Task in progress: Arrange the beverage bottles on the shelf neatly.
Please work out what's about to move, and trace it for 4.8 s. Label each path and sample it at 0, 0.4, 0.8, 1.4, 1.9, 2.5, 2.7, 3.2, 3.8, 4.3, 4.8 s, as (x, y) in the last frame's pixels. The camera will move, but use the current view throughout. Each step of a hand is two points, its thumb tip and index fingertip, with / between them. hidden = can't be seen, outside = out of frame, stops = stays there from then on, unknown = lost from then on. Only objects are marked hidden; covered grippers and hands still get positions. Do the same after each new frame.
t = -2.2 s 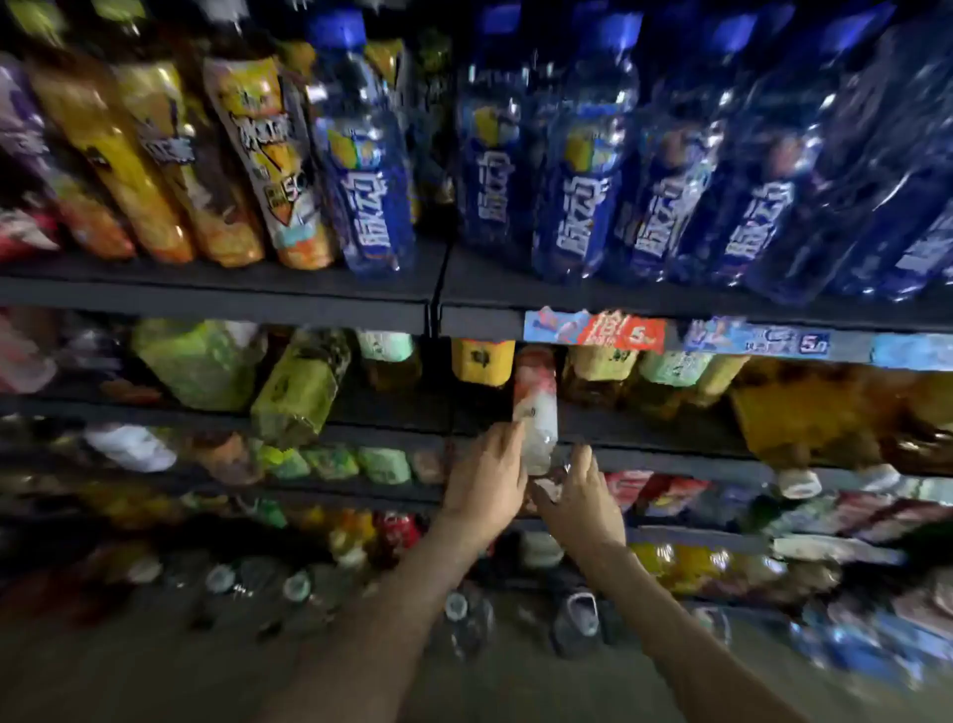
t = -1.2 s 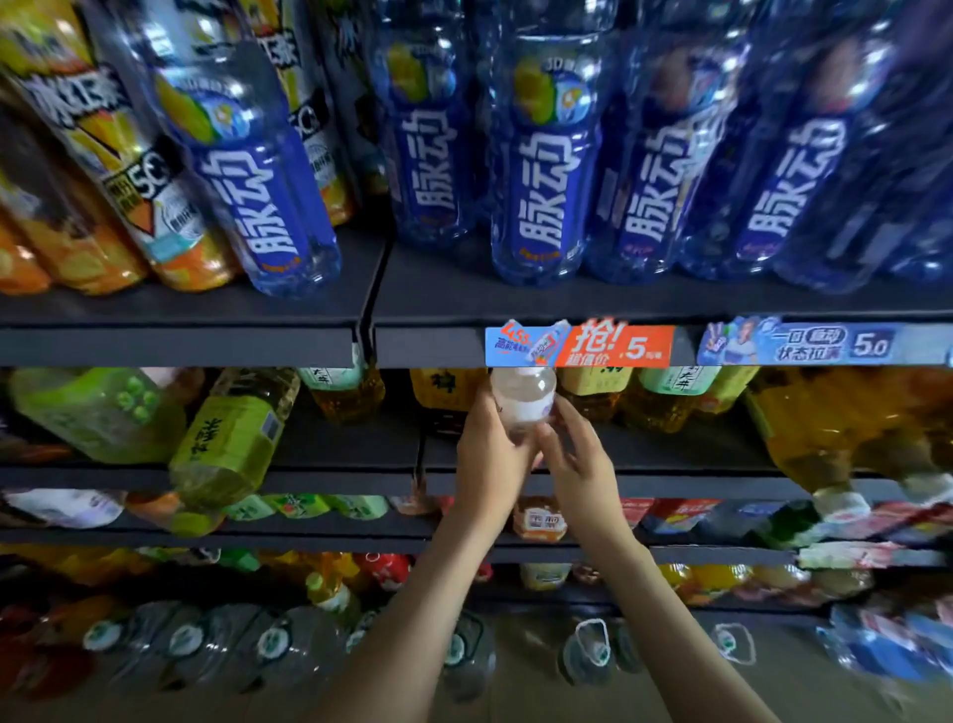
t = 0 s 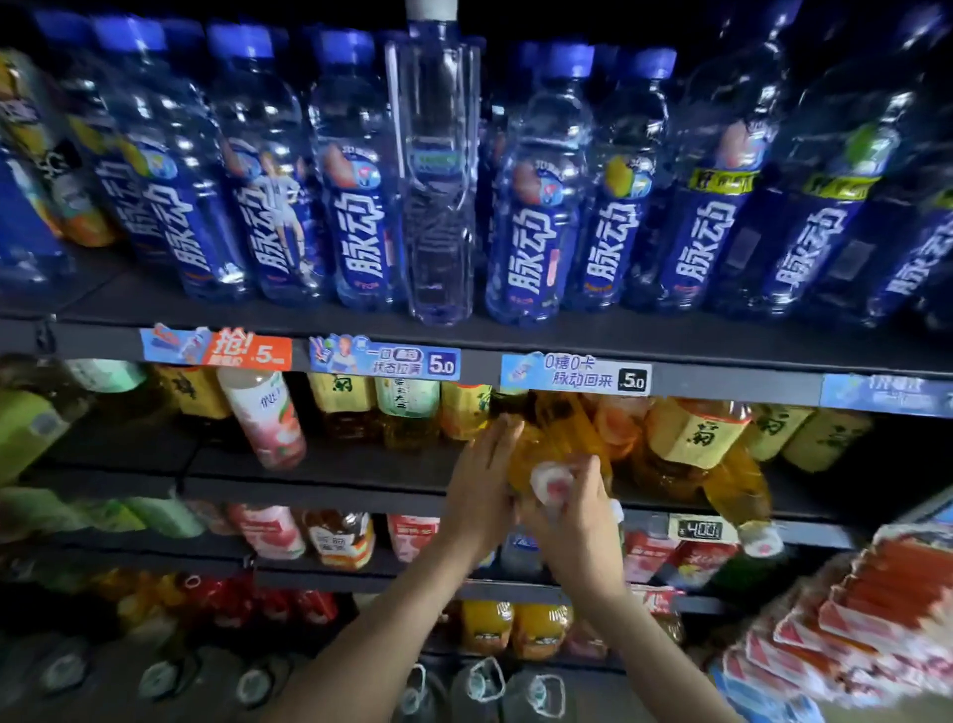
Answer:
yellow jasmine tea bottle: (539, 459) (529, 432) (525, 426) stops
yellow jasmine tea bottle: (739, 492) (739, 492) (739, 492) (739, 492) (739, 492) (792, 476) (800, 444) (775, 456) (873, 462) stops
left hand: (524, 480)/(518, 423) (559, 433)/(534, 404) (541, 426)/(515, 386) (564, 450)/(542, 427) (612, 465)/(591, 434) (717, 480)/(677, 427) (721, 467)/(675, 411) (736, 490)/(696, 491) outside outside outside
right hand: (522, 494)/(557, 470) (565, 517)/(621, 477) (579, 493)/(611, 477) (590, 390)/(602, 392) (651, 476)/(663, 459) (782, 484)/(824, 486) (805, 428)/(830, 430) (781, 416)/(788, 423) outside outside outside

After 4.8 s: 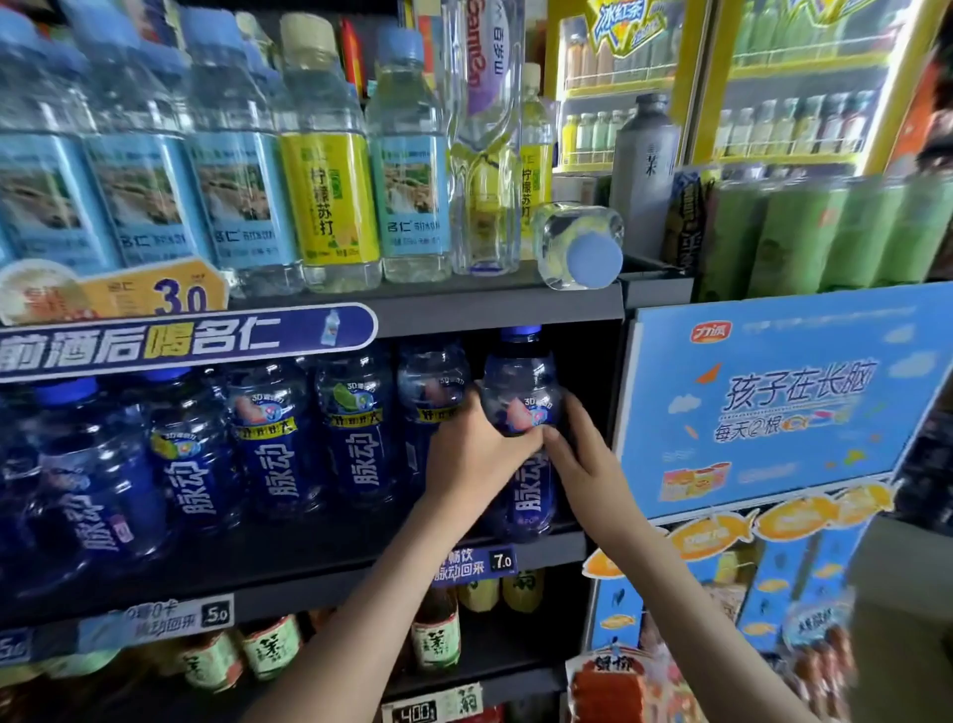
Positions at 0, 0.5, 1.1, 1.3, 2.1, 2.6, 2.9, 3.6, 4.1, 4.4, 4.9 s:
clear water bottle with light blue label: (578, 246) (578, 246) (578, 246) (572, 256) (564, 160) (563, 162) (563, 162) hidden hidden hidden hidden
left hand: (539, 424)/(495, 407) (546, 453)/(477, 367) (574, 350)/(553, 327) (555, 283)/(550, 234) (576, 218)/(532, 189) (547, 228)/(522, 190) (409, 321)/(408, 290) outside outside outside outside
right hand: (541, 424)/(546, 385) (594, 362)/(621, 319) (553, 308)/(615, 193) (548, 289)/(568, 192) (560, 207)/(555, 175) (586, 235)/(598, 190) (426, 333)/(409, 308) outside outside outside outside

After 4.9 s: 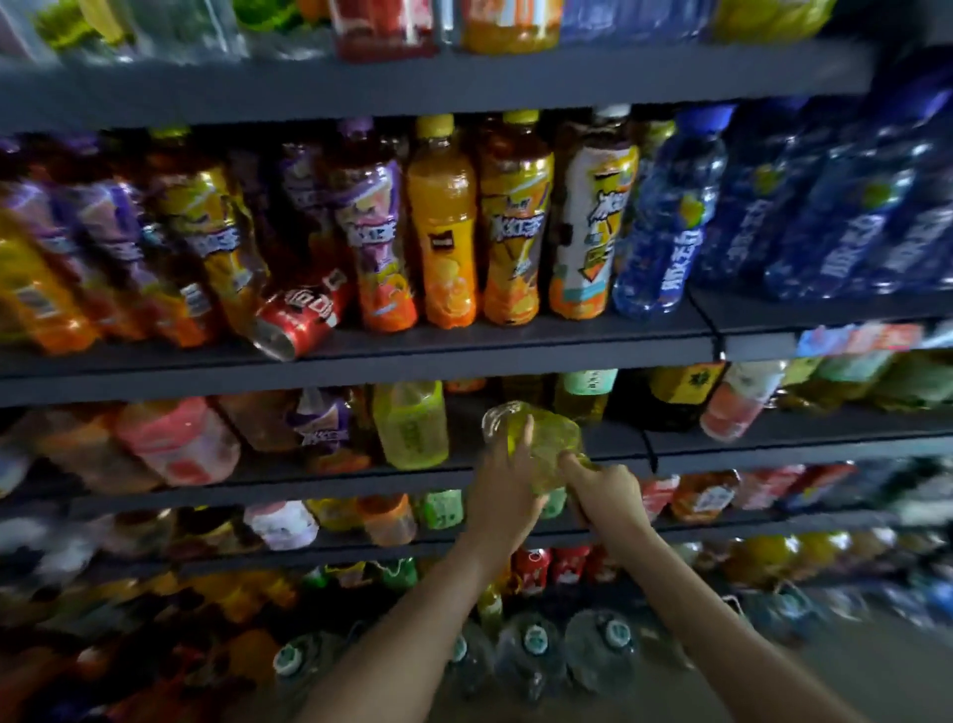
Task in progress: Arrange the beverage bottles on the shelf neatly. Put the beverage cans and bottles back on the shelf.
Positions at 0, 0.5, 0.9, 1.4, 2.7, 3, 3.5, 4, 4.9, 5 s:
large yellow-green tea bottle: (536, 440) (533, 421) (526, 413) (523, 407) (523, 407) (523, 407) (523, 407) (523, 407) hidden hidden
red cola can: (301, 315) (301, 315) (301, 315) (301, 315) (292, 315) (295, 333) (304, 300) (312, 273) (282, 313) hidden
left hand: (546, 497)/(523, 418) (551, 433)/(516, 387) (522, 409)/(500, 361) (494, 411)/(485, 400) (265, 304)/(259, 312) (272, 320)/(281, 282) (292, 330)/(284, 262) (288, 301)/(262, 256) outside outside
right hand: (562, 456)/(573, 501) (542, 426)/(557, 423) (524, 425)/(548, 403) (540, 428)/(546, 401) (262, 302)/(297, 331) (268, 325)/(289, 332) (323, 297)/(302, 304) (310, 318)/(342, 269) (42, 519)/(47, 497) (13, 533)/(20, 508)

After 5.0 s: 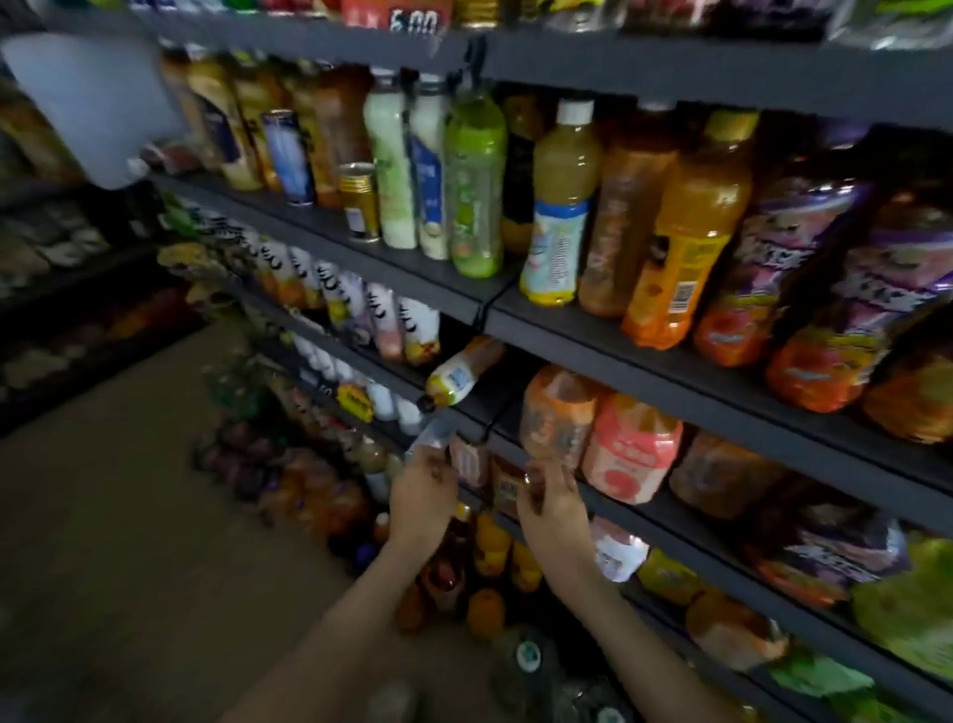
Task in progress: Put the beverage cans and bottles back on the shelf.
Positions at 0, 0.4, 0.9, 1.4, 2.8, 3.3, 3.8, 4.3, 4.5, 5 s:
orange and white sparkling water bottle: (462, 371) (462, 371) (458, 371) (470, 368) (485, 373) stops
white-label bottle with dark cap: (429, 441) (429, 441) (429, 441) (429, 441) (429, 441) (429, 441) (421, 441) (437, 426) (436, 426) (354, 379)
left hand: (446, 464)/(451, 460) (419, 407)/(405, 393) (431, 380)/(414, 366) (420, 368)/(431, 337) (361, 424)/(363, 415) (373, 470)/(382, 455) (417, 450)/(420, 428) (428, 434)/(419, 405) (425, 436)/(418, 412) (319, 372)/(326, 369)
right hand: (525, 482)/(530, 459) (426, 411)/(447, 396) (421, 406)/(460, 368) (427, 351)/(481, 344) (411, 422)/(426, 417) (409, 464)/(424, 470) (398, 441)/(410, 435) (411, 450)/(428, 429) (416, 445)/(431, 429) (324, 380)/(314, 370)

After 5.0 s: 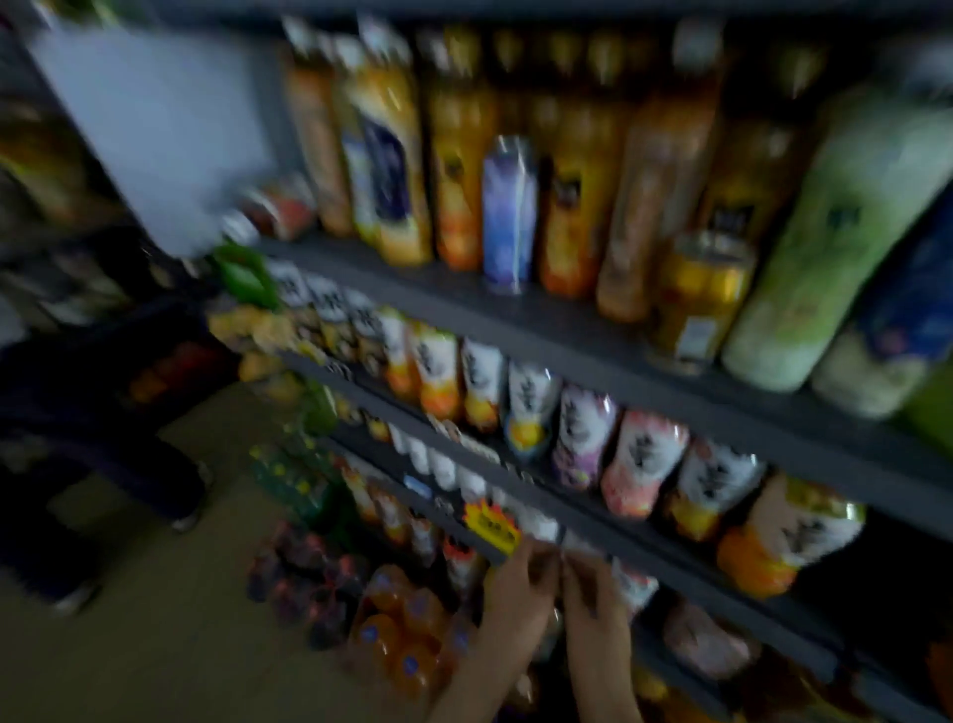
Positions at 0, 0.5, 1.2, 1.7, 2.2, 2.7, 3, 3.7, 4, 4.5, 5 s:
iced tea bottle with white cap: (272, 210) (272, 210) (276, 187) (238, 134) (294, 151) (264, 145) (246, 145) stops
left hand: (552, 561)/(561, 553) (360, 233)/(369, 228) (262, 223)/(251, 187) (197, 89)/(189, 75) (262, 158)/(276, 132) (254, 174)/(252, 130) outside outside outside outside outside
right hand: (563, 575)/(556, 566) (407, 253)/(408, 229) (317, 239)/(322, 210) (243, 187)/(284, 159) (272, 164)/(313, 163) (263, 172)/(276, 134) (191, 55)/(190, 7) outside outside outside outside

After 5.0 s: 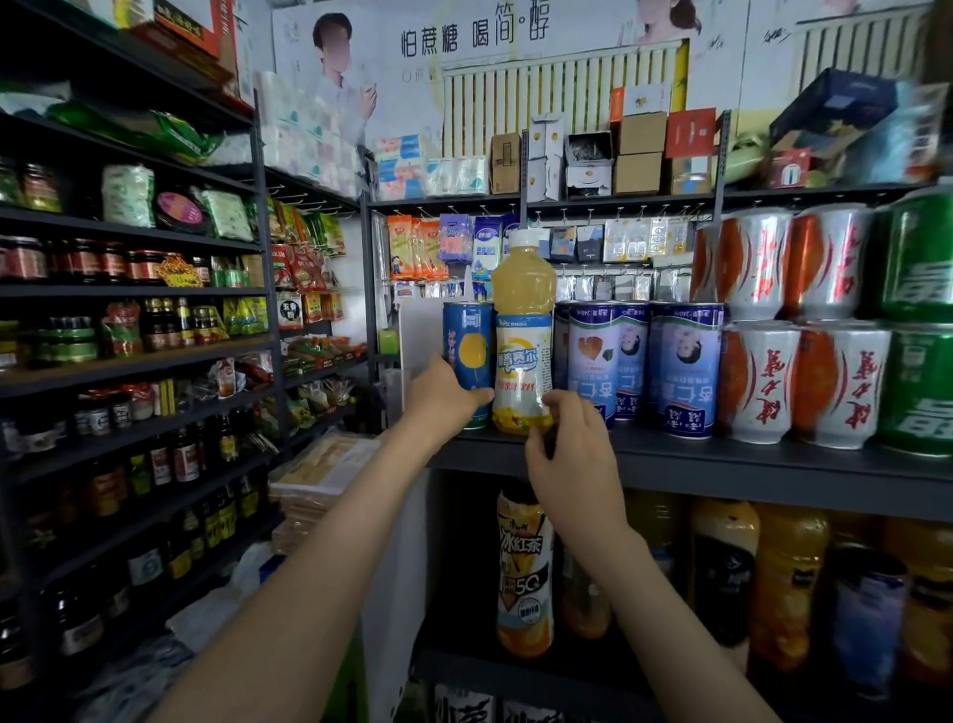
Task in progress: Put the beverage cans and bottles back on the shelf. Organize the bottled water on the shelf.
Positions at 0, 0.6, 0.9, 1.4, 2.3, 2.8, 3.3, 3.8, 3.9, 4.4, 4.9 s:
blue can with yellow circle: (468, 362) (476, 384) hidden hidden hidden hidden hidden hidden hidden hidden hidden
left hand: (498, 394)/(465, 368) (721, 665)/(723, 648) outside outside outside unknown
right hand: (532, 425)/(538, 393) (723, 668)/(714, 640) outside outside unknown

